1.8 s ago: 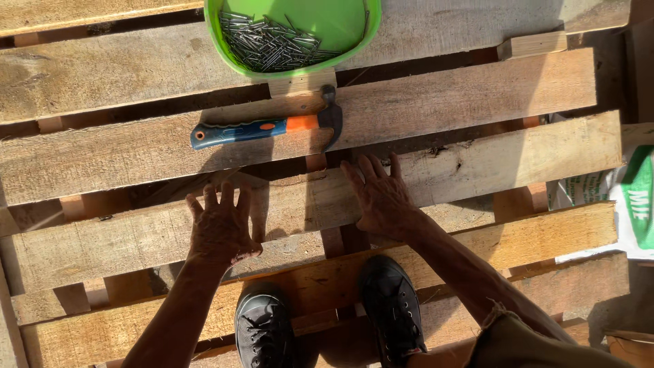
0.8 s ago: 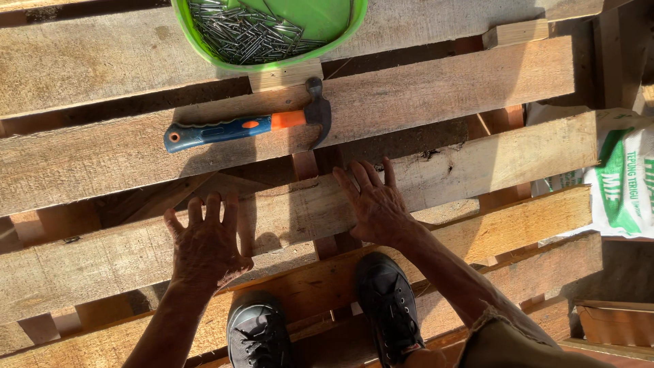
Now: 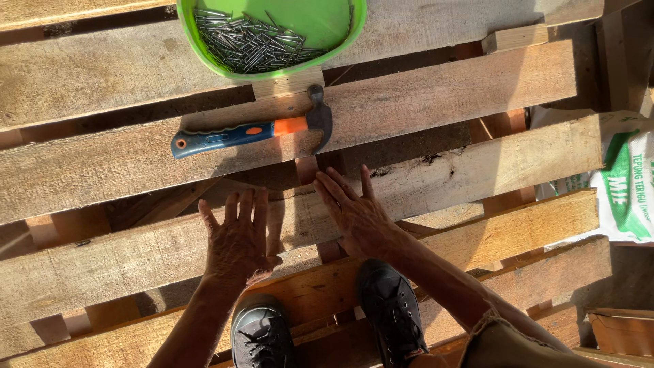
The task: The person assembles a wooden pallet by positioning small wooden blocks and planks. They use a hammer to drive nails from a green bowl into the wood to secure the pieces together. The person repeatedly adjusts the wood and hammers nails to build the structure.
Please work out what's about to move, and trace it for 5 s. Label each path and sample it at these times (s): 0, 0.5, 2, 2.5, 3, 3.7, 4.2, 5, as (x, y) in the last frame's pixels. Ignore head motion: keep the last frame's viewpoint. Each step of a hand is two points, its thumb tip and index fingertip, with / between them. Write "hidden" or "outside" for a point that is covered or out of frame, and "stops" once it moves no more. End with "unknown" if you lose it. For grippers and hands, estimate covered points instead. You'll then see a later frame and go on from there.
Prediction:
left hand: (274, 267)/(263, 192) (294, 256)/(284, 187) (295, 253)/(284, 188) (293, 252)/(284, 188) stops
right hand: (338, 242)/(313, 184) (339, 242)/(307, 180) (338, 243)/(308, 181) (321, 246)/(309, 173) (315, 230)/(316, 157) (316, 233)/(320, 165) stops

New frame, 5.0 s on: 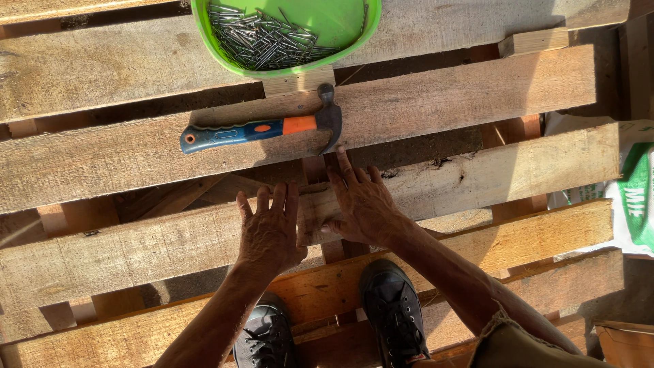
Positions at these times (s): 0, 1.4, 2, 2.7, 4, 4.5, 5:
long pale wooden plank with dark knots: (312, 216) (313, 215) (313, 216) (324, 205) stops
left hand: (296, 247)/(292, 185) (298, 249)/(292, 185) (309, 259)/(305, 187) (312, 261)/(334, 223) (464, 294)/(476, 279) (467, 293)/(474, 280) (320, 251)/(333, 239)
right hand: (319, 232)/(330, 169) (319, 231)/(329, 170) (335, 251)/(323, 177) (357, 262)/(362, 205) (527, 289)/(552, 338) (506, 246)/(524, 227) (445, 195)/(471, 165)

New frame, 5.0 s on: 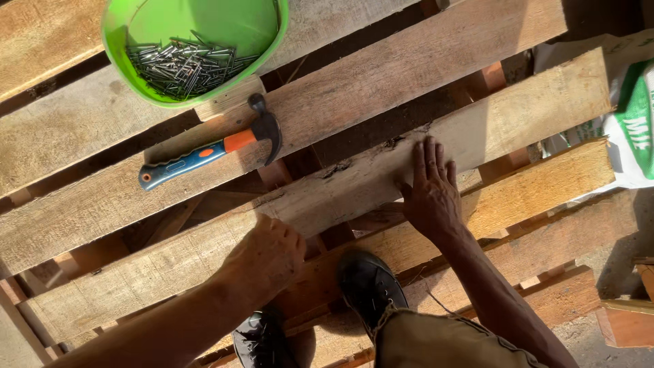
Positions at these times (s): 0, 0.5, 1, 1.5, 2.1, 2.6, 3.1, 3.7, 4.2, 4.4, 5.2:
long pale wooden plank with dark knots: (288, 212) (287, 218) stops
left hand: (276, 263)/(288, 248) (264, 256)/(254, 201) (270, 247)/(255, 191) (273, 248)/(261, 191) (276, 251)/(265, 192) (274, 250)/(263, 190) (233, 258)/(200, 209) (174, 173)/(143, 161) (207, 107)/(210, 127) (210, 103)/(210, 126) (197, 102)/(205, 129)
right hand: (397, 183)/(419, 146) (379, 189)/(399, 146) (309, 248)/(267, 187) (310, 242)/(266, 190) (312, 238)/(266, 189) (311, 238)/(267, 189) (282, 257)/(262, 189) (242, 155)/(250, 143) (248, 85)/(268, 108) (251, 86)/(264, 104) (234, 80)/(249, 99)

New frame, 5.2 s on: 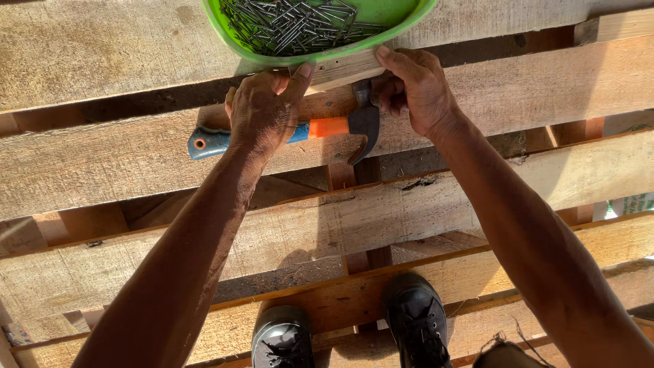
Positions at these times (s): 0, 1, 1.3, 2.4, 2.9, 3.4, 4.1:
small wooden block with nail holes: (343, 71) (366, 110) (354, 177) (356, 177) (354, 181) (363, 180) (365, 181)
small plain wooden block: (618, 27) (618, 27) (618, 27) (618, 27) (633, 28) (634, 74) (635, 136)
left hand: (311, 64)/(298, 99) (345, 147)/(329, 119) (323, 197)/(329, 170) (346, 195)/(338, 162) (340, 196)/(348, 170) (359, 206)/(356, 157) (370, 209)/(373, 167)
right hand: (378, 51)/(378, 80) (416, 85)/(392, 102) (399, 171)/(392, 182) (407, 158)/(411, 156) (579, 34)/outside unknown

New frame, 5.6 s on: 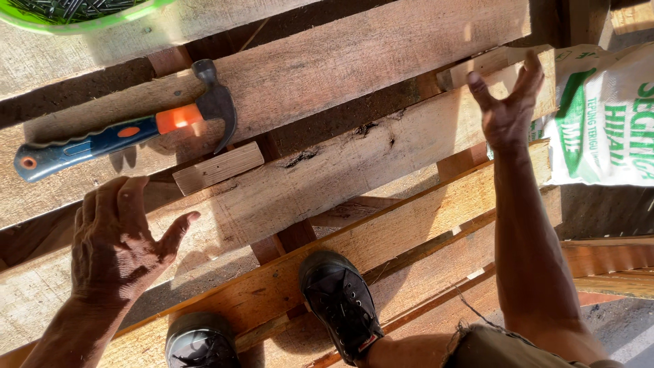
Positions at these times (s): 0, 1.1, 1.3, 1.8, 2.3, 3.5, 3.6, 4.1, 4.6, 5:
small wooden block with nail holes: (219, 169) (263, 240) (264, 248) (267, 248) (269, 250) stops
small plain wooden block: (482, 65) (500, 76) (497, 135) (513, 150) (498, 152) (466, 167) (478, 163) (478, 163) (488, 155) (485, 157)
left hand: (191, 215)/(143, 181) (247, 261)/(236, 242) (258, 268)/(247, 257) (257, 269)/(250, 248) (259, 268)/(251, 252) (248, 263)/(245, 258) (251, 266)/(248, 254) (255, 270)/(255, 265) (273, 281)/(256, 261) (213, 234)/(179, 225)
right hand: (469, 78)/(526, 51) (469, 81)/(536, 45) (474, 129)/(535, 103) (498, 154)/(542, 133) (482, 166)/(531, 129) (437, 155)/(496, 121) (413, 157)/(453, 127) (307, 248)/(304, 226) (459, 166)/(522, 129) (470, 145)/(529, 118)

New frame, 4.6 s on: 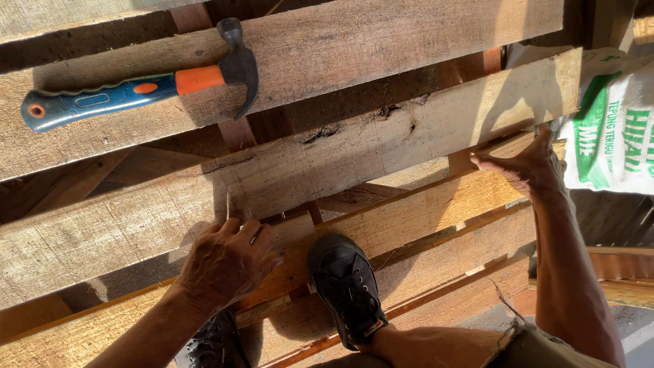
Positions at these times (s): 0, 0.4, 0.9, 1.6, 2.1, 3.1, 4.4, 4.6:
left hand: (280, 261)/(264, 239) (226, 207)/(191, 195) (219, 173)/(195, 163) (229, 162)/(219, 165) stops
right hand: (474, 159)/(540, 127) (489, 138)/(549, 115) (399, 164)/(395, 176) (396, 161)/(388, 173) (396, 163)/(389, 173) (394, 165)/(388, 176) (401, 163)/(390, 175) (401, 161)/(389, 174)

